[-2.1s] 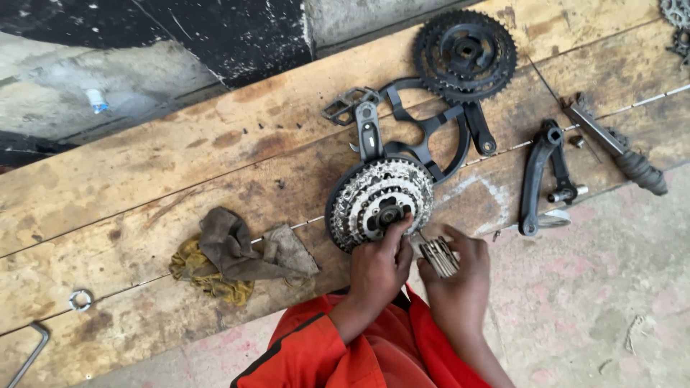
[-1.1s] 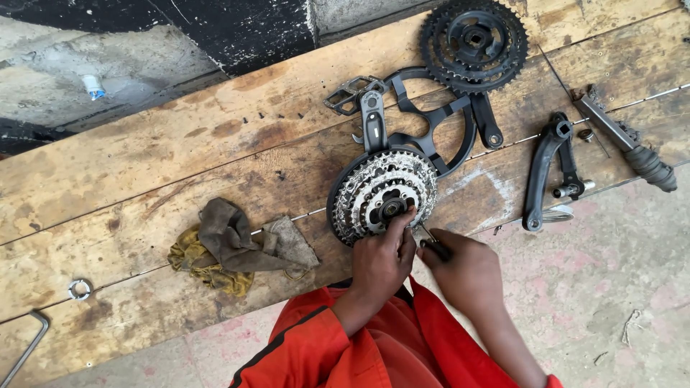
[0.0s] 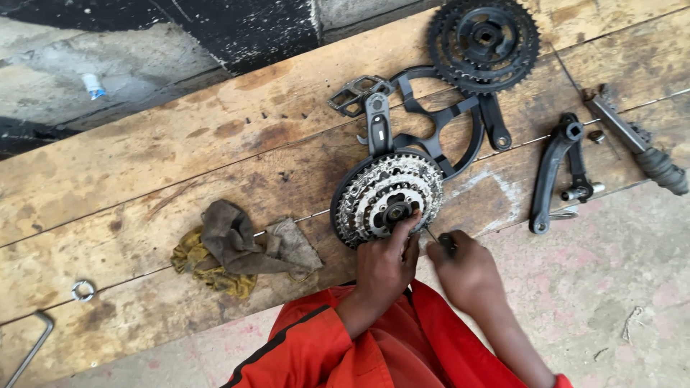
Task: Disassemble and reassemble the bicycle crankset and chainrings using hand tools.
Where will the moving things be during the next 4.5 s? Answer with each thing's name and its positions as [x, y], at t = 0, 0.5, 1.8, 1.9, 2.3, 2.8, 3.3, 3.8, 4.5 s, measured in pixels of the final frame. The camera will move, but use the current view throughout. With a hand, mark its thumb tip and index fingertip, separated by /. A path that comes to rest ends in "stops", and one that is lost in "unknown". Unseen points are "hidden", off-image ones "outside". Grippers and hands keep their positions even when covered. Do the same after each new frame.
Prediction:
folding multi-tool: [446, 245] [446, 266] [453, 257] [456, 258] [460, 259] [458, 262] [458, 264] [443, 258] [434, 241]
black chain guard ring: [336, 196] [334, 197] [330, 194] [334, 192] [330, 194] [330, 194] [329, 194] [340, 179] [340, 179]
left hand: [415, 236]/[422, 217] [416, 240]/[417, 219] [426, 239]/[430, 232] [428, 237]/[432, 231] [427, 228]/[432, 219] [433, 225]/[433, 217] [430, 227]/[439, 220] [322, 191]/[312, 194] [319, 167]/[312, 162]
right hand: [426, 249]/[439, 249] [441, 252]/[440, 256] [443, 264]/[440, 244] [442, 265]/[442, 245] [441, 262]/[443, 251] [439, 262]/[442, 259] [440, 264]/[443, 266] [432, 258]/[425, 253] [427, 239]/[426, 225]

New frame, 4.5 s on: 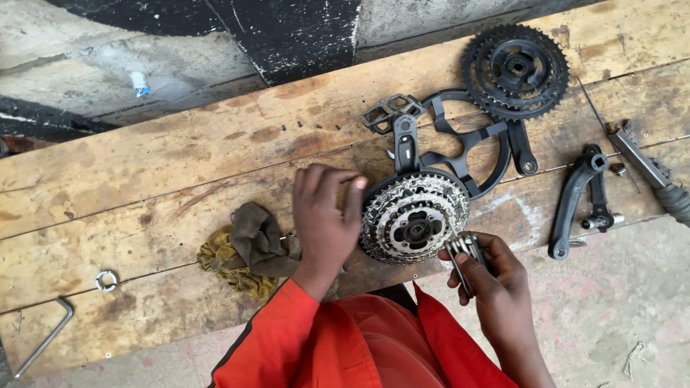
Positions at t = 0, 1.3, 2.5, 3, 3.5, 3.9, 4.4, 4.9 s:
silver crankset with pedal: [414, 212] [408, 222] [400, 228] [409, 235] [427, 242] stops
folding multi-tool: [467, 259] [488, 243] [485, 262] [488, 268] [494, 278] [497, 283] [514, 277] [494, 277]
black chain guard ring: [374, 191] [441, 193] [446, 220] [435, 244] [446, 255] [446, 245] stops
left hand: [361, 179]/[354, 174] [440, 206]/[429, 181] [449, 224]/[452, 214] [454, 279]/[465, 229] [456, 280]/[473, 245] [462, 274]/[467, 233] [457, 283]/[463, 237] [465, 285]/[464, 243]
right hand: [460, 257]/[459, 243] [482, 223]/[469, 223] [466, 250]/[459, 243] [465, 278]/[461, 248] [494, 276]/[483, 248] [503, 287]/[475, 247] [488, 286]/[498, 241] [469, 290]/[472, 247]

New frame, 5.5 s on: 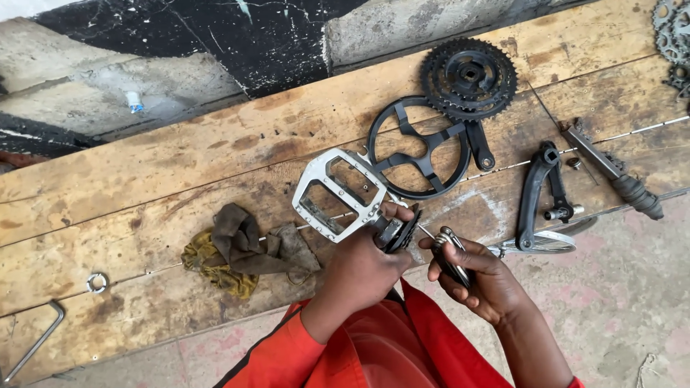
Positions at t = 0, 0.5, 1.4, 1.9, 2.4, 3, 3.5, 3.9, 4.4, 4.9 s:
folding multi-tool: [453, 257] [459, 265] [462, 256] [442, 263] [461, 250] [461, 260] [460, 262] [471, 256] [459, 256] [456, 259]
left hand: [400, 255]/[408, 222] [405, 257]/[412, 222] [411, 254]/[418, 219] [414, 251]/[417, 222] [412, 254]/[420, 219] [415, 261]/[420, 227] [408, 261]/[418, 229] [408, 258]/[418, 223] [406, 257]/[415, 225] [403, 262]/[415, 227]
right hand: [445, 246]/[423, 247] [465, 245]/[439, 230] [444, 260]/[449, 233] [435, 257]/[425, 243] [433, 254]/[444, 237] [435, 266]/[442, 232] [472, 244]/[445, 236] [447, 263]/[461, 234] [441, 273]/[470, 220] [455, 245]/[446, 242]

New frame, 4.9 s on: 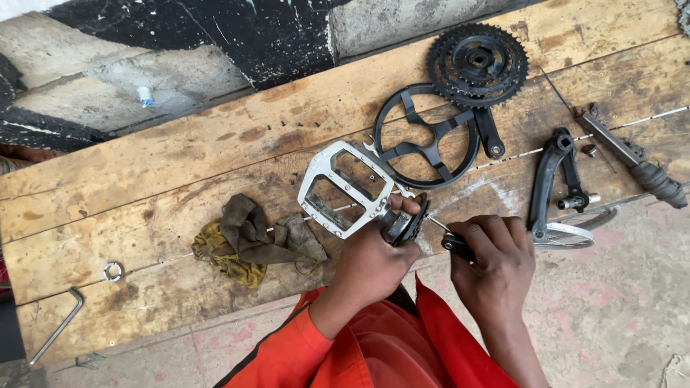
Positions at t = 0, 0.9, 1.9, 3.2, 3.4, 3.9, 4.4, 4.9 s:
silver crankset with pedal: [397, 223] [389, 222] [369, 214] [307, 230] [317, 233] [348, 225] [374, 228] [423, 236]
folding multi-tool: [460, 247] [475, 210] stops
black chain guard ring: [414, 219] [406, 219] [388, 207] [304, 183] [312, 182] [301, 176] [287, 169] [287, 171]
left hand: [404, 247]/[416, 213] [400, 240]/[409, 206] [381, 233]/[381, 202] [293, 214]/[277, 195] [296, 213]/[283, 191] [309, 225]/[315, 196] [267, 193]/[291, 196] [229, 182]/[259, 184]
right hand: [457, 230]/[448, 227] [428, 209]/[422, 218] [425, 205]/[425, 211] [356, 195]/[359, 214] [373, 193]/[362, 197] [410, 181]/[396, 189] [432, 186]/[418, 195] [471, 194]/[462, 204]

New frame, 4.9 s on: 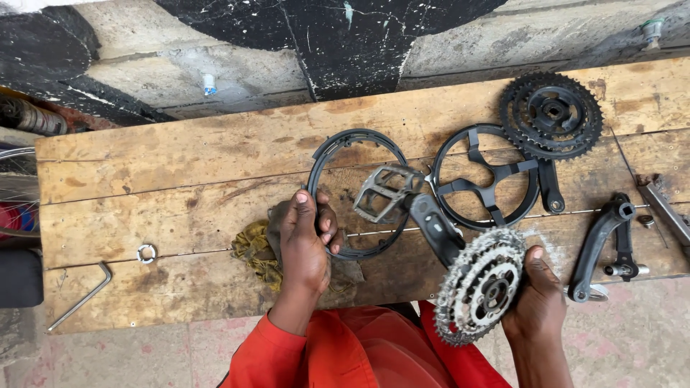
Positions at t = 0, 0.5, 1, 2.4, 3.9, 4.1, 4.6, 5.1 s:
silver crankset with pedal: [478, 281] [383, 190] [233, 163] [232, 170] stops
black chain guard ring: [359, 194] [374, 265] [393, 216] [298, 210] [379, 258] [393, 240] [399, 211] [460, 200]
grey-brown rag: [280, 228] [280, 228] [280, 228] [325, 285] [398, 214] [427, 220] [417, 252] [409, 286]
left hand: [301, 195]/[327, 201] [325, 221]/[347, 228] [341, 216]/[360, 219] [253, 239]/[298, 230] [340, 223]/[357, 272] [336, 228]/[354, 274] [333, 212]/[362, 254] [390, 205]/[432, 232]
right hand: [532, 247]/[520, 254] [445, 139]/[428, 151] [270, 109]/[270, 135] [329, 281]/[330, 274] [405, 202]/[394, 206] [447, 192]/[456, 199] [434, 242]/[433, 243] [408, 264]/[407, 263]

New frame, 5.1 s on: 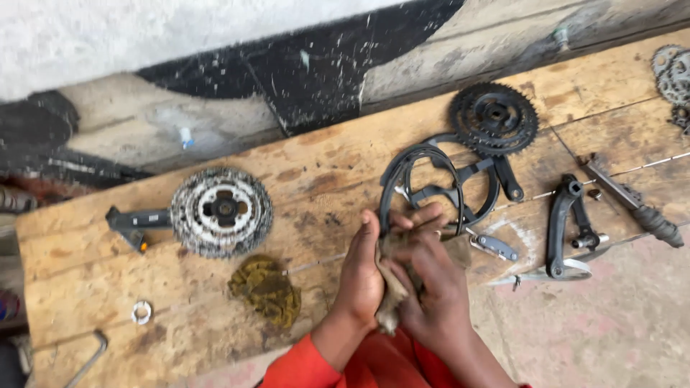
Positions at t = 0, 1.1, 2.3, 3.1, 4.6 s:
black chain guard ring: [423, 198] [411, 208] [382, 208] [378, 249] [413, 191]
grey-brown rag: [397, 282] [457, 275] stops
black triple crankset: [494, 119] [494, 119] [496, 143] [413, 181] [413, 203]
left hand: [366, 214]/[406, 230] [333, 214]/[375, 241] [322, 193]/[338, 203] [322, 217]/[344, 218] [348, 230]/[357, 220]
right hand: [392, 263]/[390, 262] [525, 167]/[524, 178] [542, 158]/[522, 134] [459, 197]/[449, 187] [429, 263]/[446, 224]

